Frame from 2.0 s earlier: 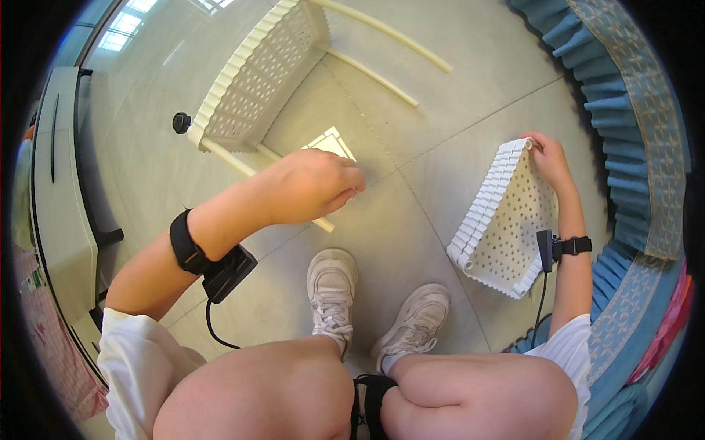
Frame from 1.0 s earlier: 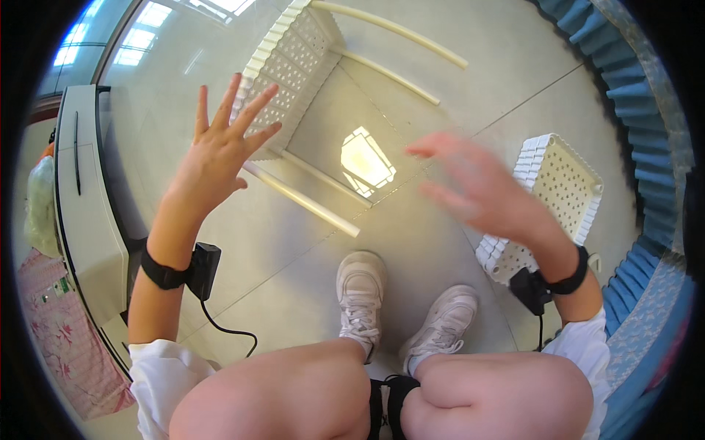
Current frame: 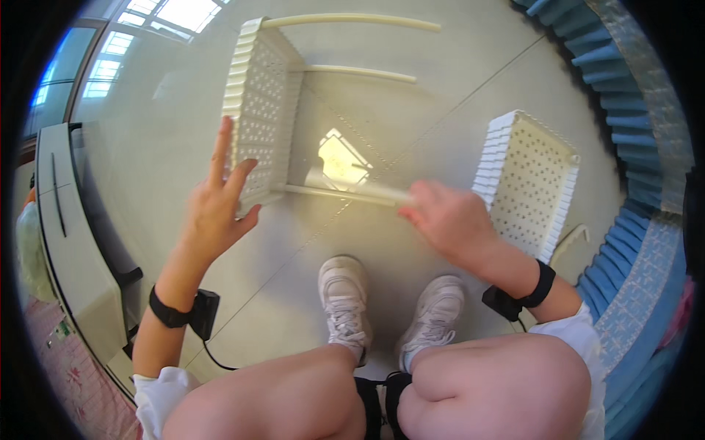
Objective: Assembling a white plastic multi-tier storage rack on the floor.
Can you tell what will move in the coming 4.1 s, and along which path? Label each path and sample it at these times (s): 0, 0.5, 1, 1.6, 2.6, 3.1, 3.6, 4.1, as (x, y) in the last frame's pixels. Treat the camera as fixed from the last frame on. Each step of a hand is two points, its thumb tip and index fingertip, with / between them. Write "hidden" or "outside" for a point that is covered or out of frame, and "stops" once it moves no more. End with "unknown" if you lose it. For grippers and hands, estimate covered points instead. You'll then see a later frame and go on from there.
white perforated rack basket: (262, 115) (268, 119) (276, 117) (324, 76) (357, 69) (276, 71) (316, 89) (321, 149)
white plastic rod: (374, 191) (520, 186) hidden hidden hidden hidden hidden hidden
white plastic rod: (355, 18) (355, 18) (403, 37) (358, 188) (395, 173) (525, 182) hidden hidden
white plastic rod: (361, 71) (361, 71) (417, 71) (467, 80) (483, 82) (474, 53) (465, 28) (435, 106)
white plastic rod: (339, 195) (339, 195) (365, 199) (371, 169) (418, 197) (446, 99) (431, 89) hidden
black caster wheel: (163, 169) (163, 169) (204, 198) hidden hidden hidden hidden hidden
black caster wheel: hidden hidden hidden outside outside outside outside (278, 43)
left hand: (250, 204)/(254, 161) (238, 89)/(234, 33) (258, 51)/outside (272, 130)/(294, 71) (288, 115)/(310, 50) (231, 81)/(179, 49) (314, 172)/(257, 150) (310, 218)/(226, 126)
right hand: (408, 210)/(424, 199) (515, 202)/(519, 207) (526, 185)/(525, 173) (399, 241)/(387, 237) (447, 213)/(444, 217) (518, 192)/(528, 207) (545, 158)/(556, 148) (463, 121)/(463, 146)

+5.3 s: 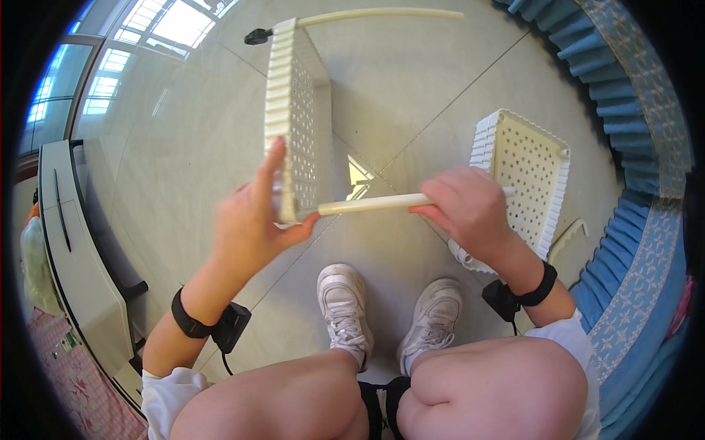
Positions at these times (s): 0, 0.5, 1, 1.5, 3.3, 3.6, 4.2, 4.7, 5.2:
white perforated rack basket: (297, 121) (306, 140) (295, 149) (326, 66) (393, 117) (385, 134) (375, 154) (393, 192) (419, 198)
white plastic rod: (408, 200) (513, 172) hidden hidden hidden hidden hidden hidden hidden
white plastic rod: (380, 13) (363, 18) (352, 27) (433, 168) hidden hidden hidden hidden hidden
black caster wheel: hidden hidden hidden outside (364, 18) (356, 32) (325, 47) (349, 88) (424, 69)
black caster wheel: hidden (283, 240) (270, 242) hidden (321, 185) (316, 186) (312, 213) (327, 264) (323, 258)
black caster wheel: (258, 36) (242, 62) hidden hidden hidden (375, 243) (358, 267) (370, 326) (302, 245)
left hand: (312, 216)/(288, 137) (307, 200)/(286, 146) (287, 67)/(260, 45) (337, 172)/(304, 73) (378, 222)/(363, 206) (373, 257)/(353, 242) (361, 281)/(344, 261) (351, 332)/(338, 315) (313, 252)/(321, 236)
right hand: (414, 210)/(425, 198) (515, 194)/(522, 204) (507, 200)/(507, 196) (478, 149)/(488, 111) (390, 209)/(386, 186) (384, 242)/(381, 215) (389, 255)/(387, 229) (367, 313)/(386, 288) (436, 284)/(465, 236)

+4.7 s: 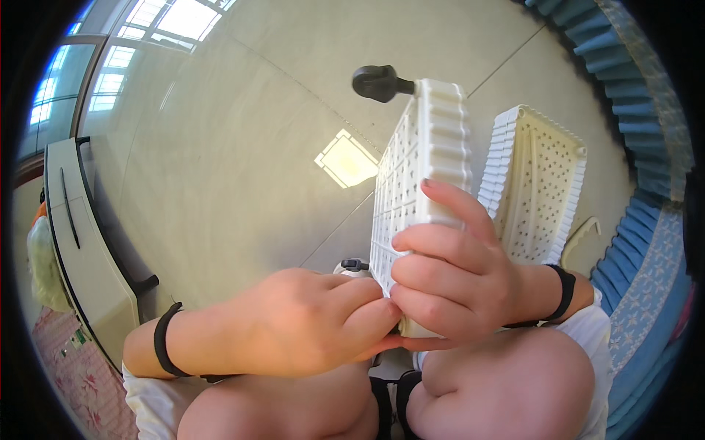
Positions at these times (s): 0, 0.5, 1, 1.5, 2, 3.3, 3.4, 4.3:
white perforated rack basket: (421, 192) (450, 201) (481, 190) (431, 165) (408, 157) (369, 222) (370, 225) (424, 233)
black caster wheel: (377, 82) (449, 67) (535, 66) (406, 58) (367, 102) (327, 146) (331, 145) (323, 196)
black caster wheel: (352, 265) (342, 261) (361, 270) (358, 268) (377, 281) (305, 150) (309, 149) (286, 215)
black caster wheel: (394, 327) (322, 242) (329, 221) hidden hidden hidden hidden hidden
left hand: (374, 333)/(363, 317) (333, 249)/(342, 233) (346, 226)/(347, 217) (370, 282)/(369, 265) (388, 294)/(377, 276) (331, 159)/(329, 142) (338, 157)/(332, 142) (344, 215)/(319, 177)
right hand: (394, 316)/(414, 291) (462, 287)/(495, 242) (540, 235)/(561, 191) (488, 89)/(480, 68) (382, 289)/(399, 260) (385, 340)/(375, 331) (383, 339)/(372, 330) (392, 222)/(362, 121)

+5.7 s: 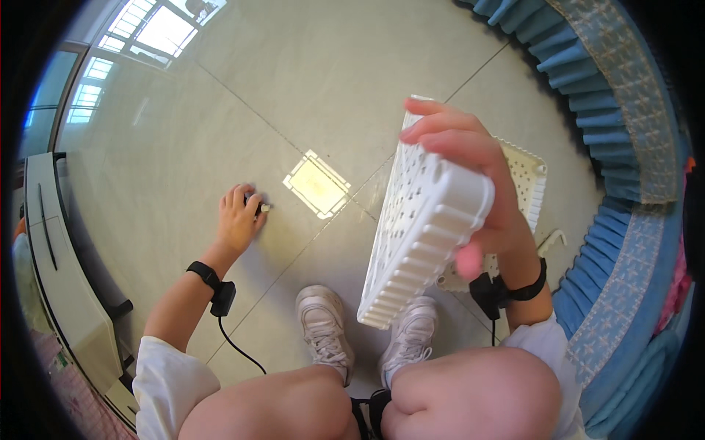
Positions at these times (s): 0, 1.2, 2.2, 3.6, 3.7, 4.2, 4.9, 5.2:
white perforated rack basket: (419, 220) (518, 221) (496, 215) stops
black caster wheel: (253, 203) (255, 229) (255, 229) (344, 195) (419, 221) (491, 238) (473, 242) (465, 244)
black caster wheel: hidden (265, 211) (265, 211) (339, 207) (411, 232) (451, 250) (495, 270) (495, 270)
black caster wheel: hidden (251, 199) (251, 199) hidden hidden hidden (469, 271) (472, 267)
white curved plastic handles: (553, 240) (553, 240) (553, 240) (545, 246) (548, 248) (549, 237) (549, 209) (499, 207)
left hand: (264, 210)/(260, 194) (464, 283)/(454, 242) (445, 265)/(436, 244) (328, 198)/(334, 180) (388, 214)/(406, 197) (453, 235)/(487, 221) (458, 269)/(485, 256) (443, 276)/(464, 276)
right hand: (446, 282)/(425, 137) (547, 241)/(564, 217) (530, 232)/(544, 211) (520, 254)/(535, 250) (524, 260)/(537, 254) (504, 258)/(512, 245) (528, 250)/(540, 242) (505, 237)/(512, 223)

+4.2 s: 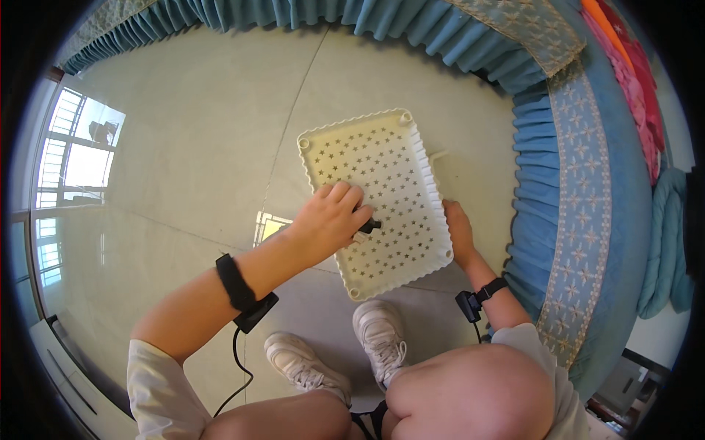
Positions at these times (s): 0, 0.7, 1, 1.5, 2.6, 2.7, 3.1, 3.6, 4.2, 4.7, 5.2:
black caster wheel: (369, 225) (352, 239) (345, 245) stops
black caster wheel: (317, 263) (380, 255) (380, 255) (380, 255) (380, 255) (380, 255) (380, 255) (380, 255) (380, 255) (380, 255) (372, 265)
white curved plastic handles: (457, 181) (401, 164) (354, 194) (345, 199) (353, 203) (352, 196) (369, 183) (388, 180) (374, 170) (369, 192) (369, 192)
left hand: (348, 238)/(369, 208) (363, 267)/(379, 242) (345, 283)/(361, 274) (325, 277)/(344, 266) (316, 215)/(325, 180) (313, 219)/(318, 178) (317, 241)/(329, 210) (321, 248)/(335, 227) (322, 255)/(336, 228) stops
right hand: (442, 220)/(443, 204) (427, 210)/(434, 195) (402, 210)/(395, 195) (398, 202)/(394, 185) (412, 217)/(406, 204) (410, 218)/(406, 205) (402, 224)/(407, 211) (405, 225)/(417, 211) (381, 203)/(374, 173) (389, 231)/(379, 207) (395, 258)/(373, 248)

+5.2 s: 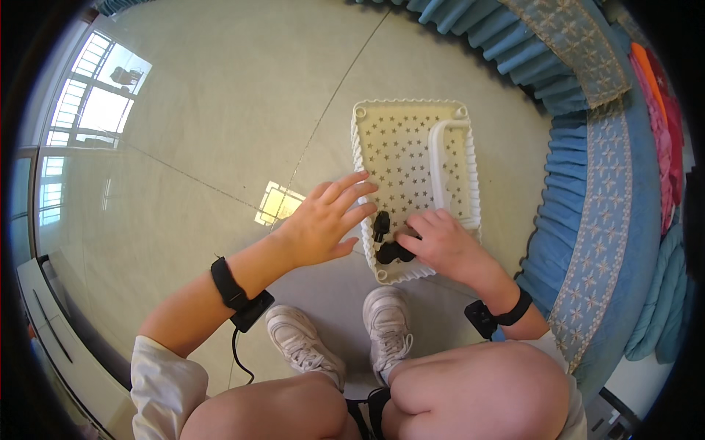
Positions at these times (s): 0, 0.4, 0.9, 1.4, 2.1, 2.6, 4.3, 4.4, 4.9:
black caster wheel: (381, 225) (381, 225) (381, 225) (381, 225) (381, 225) (381, 225) (464, 174) (462, 175) (451, 190)
black caster wheel: (405, 250) (451, 220) (468, 154) (477, 153) (461, 168) (458, 164) stops
black caster wheel: (387, 253) (437, 203) (451, 140) stops
left hand: (350, 236)/(373, 206) (349, 237)/(373, 206) (348, 237)/(374, 206) (347, 236)/(373, 206) (345, 232)/(373, 206) (342, 231)/(373, 206) (335, 228)/(372, 205) stops
right hand: (421, 248)/(403, 234) (452, 229)/(456, 201) (458, 158)/(469, 144) (466, 159)/(477, 139) (460, 173)/(467, 162) (457, 167)/(460, 157) (472, 189)/(464, 180) (469, 188)/(461, 180) (464, 198)/(466, 184)

